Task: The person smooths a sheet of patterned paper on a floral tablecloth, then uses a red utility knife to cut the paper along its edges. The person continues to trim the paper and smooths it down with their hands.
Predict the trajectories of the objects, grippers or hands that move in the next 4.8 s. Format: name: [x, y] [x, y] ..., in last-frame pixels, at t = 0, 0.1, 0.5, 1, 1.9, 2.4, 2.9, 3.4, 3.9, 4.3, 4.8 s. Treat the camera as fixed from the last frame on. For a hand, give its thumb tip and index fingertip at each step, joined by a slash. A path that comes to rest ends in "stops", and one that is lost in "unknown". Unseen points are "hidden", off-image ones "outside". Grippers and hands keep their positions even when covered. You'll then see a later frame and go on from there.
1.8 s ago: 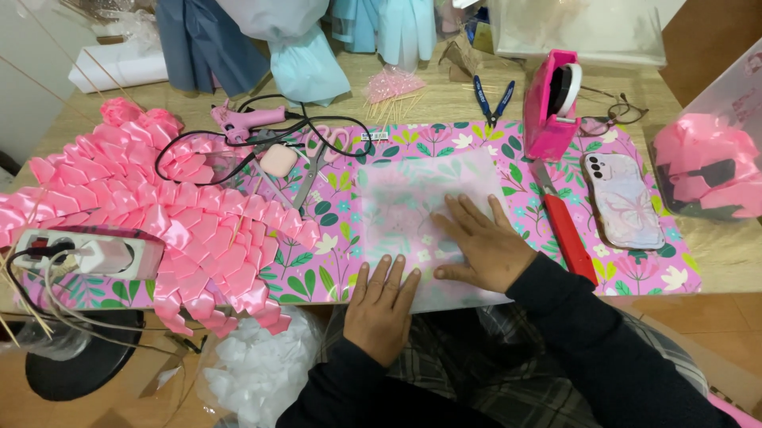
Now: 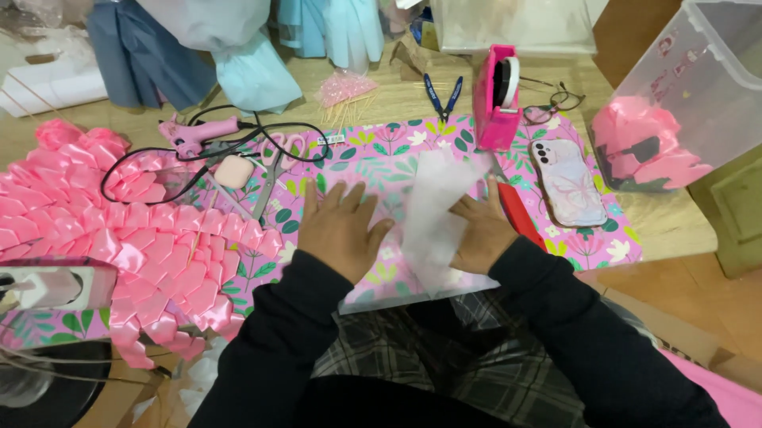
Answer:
left hand: [396, 221]/[377, 196] [402, 227]/[389, 204] [483, 210]/[490, 194] [460, 168]/[450, 172] [394, 215]/[414, 179] [393, 221]/[394, 218] [347, 234]/[345, 232] [373, 215]/[383, 208] [442, 165]/[450, 149] [444, 182]/[433, 174] [392, 222]/[398, 184]
right hand: [448, 231]/[431, 203] [487, 180]/[436, 175] [417, 241]/[409, 199] [427, 213]/[417, 201] [422, 227]/[398, 195] [423, 243]/[398, 193] [418, 266]/[399, 194] [421, 254]/[419, 197] [420, 201]/[439, 181] [427, 213]/[433, 177] [422, 263]/[396, 197]

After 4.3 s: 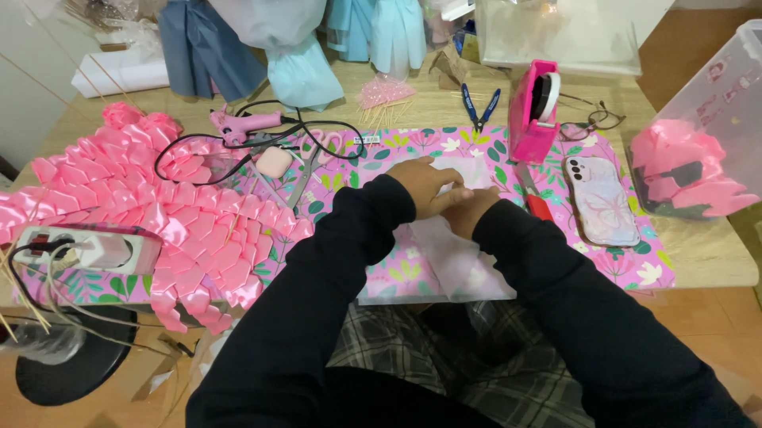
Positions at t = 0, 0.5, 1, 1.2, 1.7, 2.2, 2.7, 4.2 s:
left hand: [467, 193]/[457, 184] [413, 229]/[422, 192] [418, 234]/[397, 205] [415, 230]/[401, 198] [416, 226]/[407, 193] [416, 224]/[408, 192] [417, 225]/[415, 191] [411, 221]/[407, 186]
right hand: [447, 222]/[456, 188] [438, 271]/[418, 204] [437, 272]/[422, 197] [430, 268]/[432, 210] [431, 266]/[448, 203] [438, 255]/[449, 197] [485, 204]/[523, 160] [436, 244]/[444, 198]

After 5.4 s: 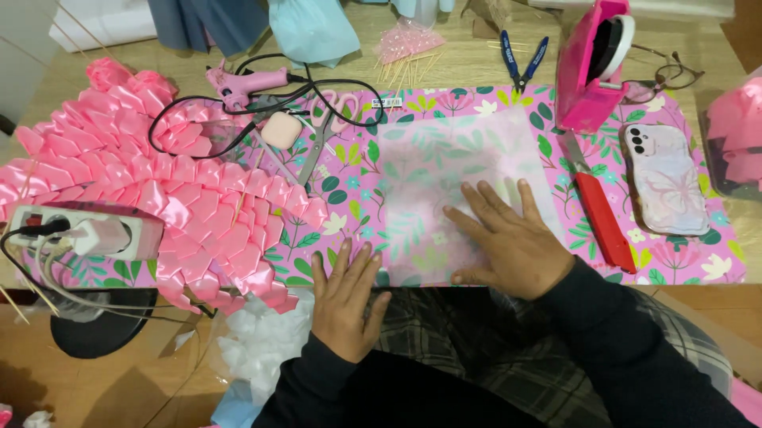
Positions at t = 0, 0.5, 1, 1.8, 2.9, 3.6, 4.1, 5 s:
left hand: [387, 290]/[380, 256] [412, 296]/[402, 262] [404, 295]/[395, 263] [394, 290]/[384, 257] [397, 266]/[391, 229] [443, 195]/[428, 160] [438, 207]/[427, 163] [453, 203]/[428, 159]
right hand: [456, 281]/[448, 208] [448, 275]/[443, 208] [443, 271]/[438, 206] [438, 267]/[440, 205] [436, 279]/[436, 213] [452, 276]/[455, 204] [409, 199]/[431, 148] [487, 274]/[527, 207]

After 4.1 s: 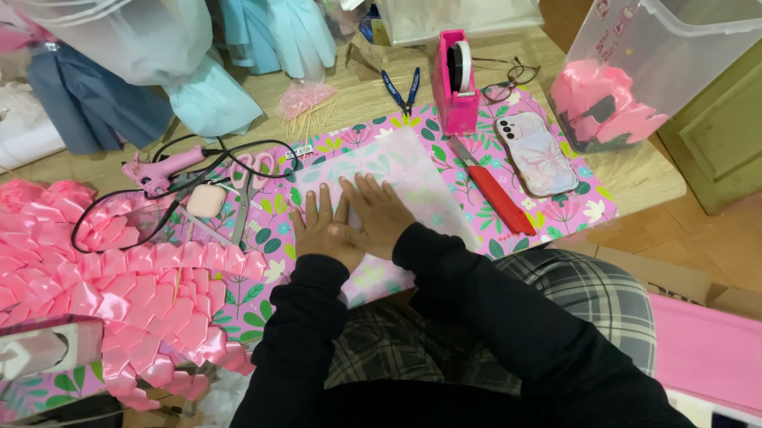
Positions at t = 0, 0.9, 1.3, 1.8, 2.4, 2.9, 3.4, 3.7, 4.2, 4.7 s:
right hand: [332, 230]/[342, 181] [420, 275]/[435, 208] [392, 299]/[401, 225] [354, 194]/[373, 158] [376, 189]/[400, 150] [400, 220]/[422, 173] [425, 263]/[441, 203] [443, 300]/[455, 231] [467, 275]/[467, 223] [364, 213]/[379, 172]

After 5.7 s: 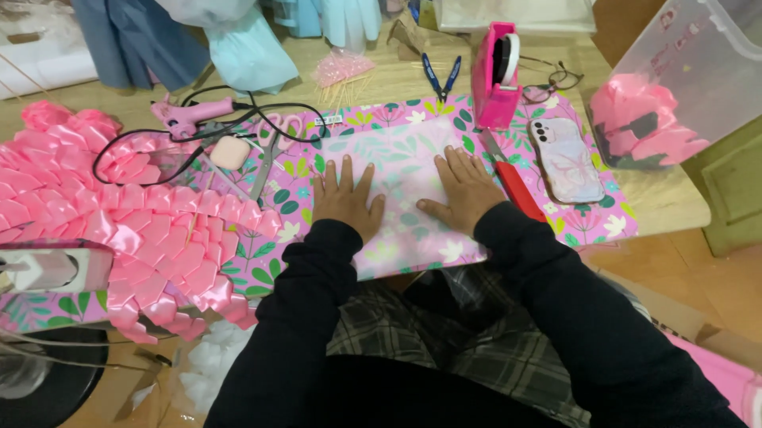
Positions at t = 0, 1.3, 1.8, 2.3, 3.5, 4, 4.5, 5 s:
red utility knife: [512, 180] [540, 212] [540, 309] [531, 296] [529, 302] [543, 301] [533, 283] [562, 264]
right hand: [418, 204]/[438, 158] [541, 245]/[555, 211] [549, 341]/[554, 301] [537, 331]/[543, 290] [538, 339]/[541, 296] [552, 339]/[556, 297] [535, 319]/[542, 277] [538, 297]/[567, 238]

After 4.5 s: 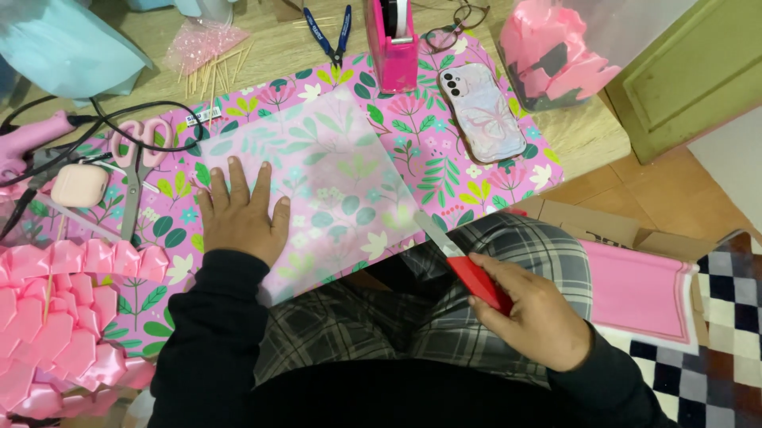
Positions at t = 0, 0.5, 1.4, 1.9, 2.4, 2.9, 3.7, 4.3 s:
red utility knife: [463, 266] [490, 238] [415, 181] [469, 248] [477, 283] [485, 273] [465, 233] [466, 280]
right hand: [473, 302]/[474, 255] [473, 276]/[493, 206] [408, 214]/[439, 131] [462, 274]/[464, 209] [488, 313]/[478, 285] [490, 296]/[480, 268] [476, 268]/[470, 216] [479, 315]/[473, 266]

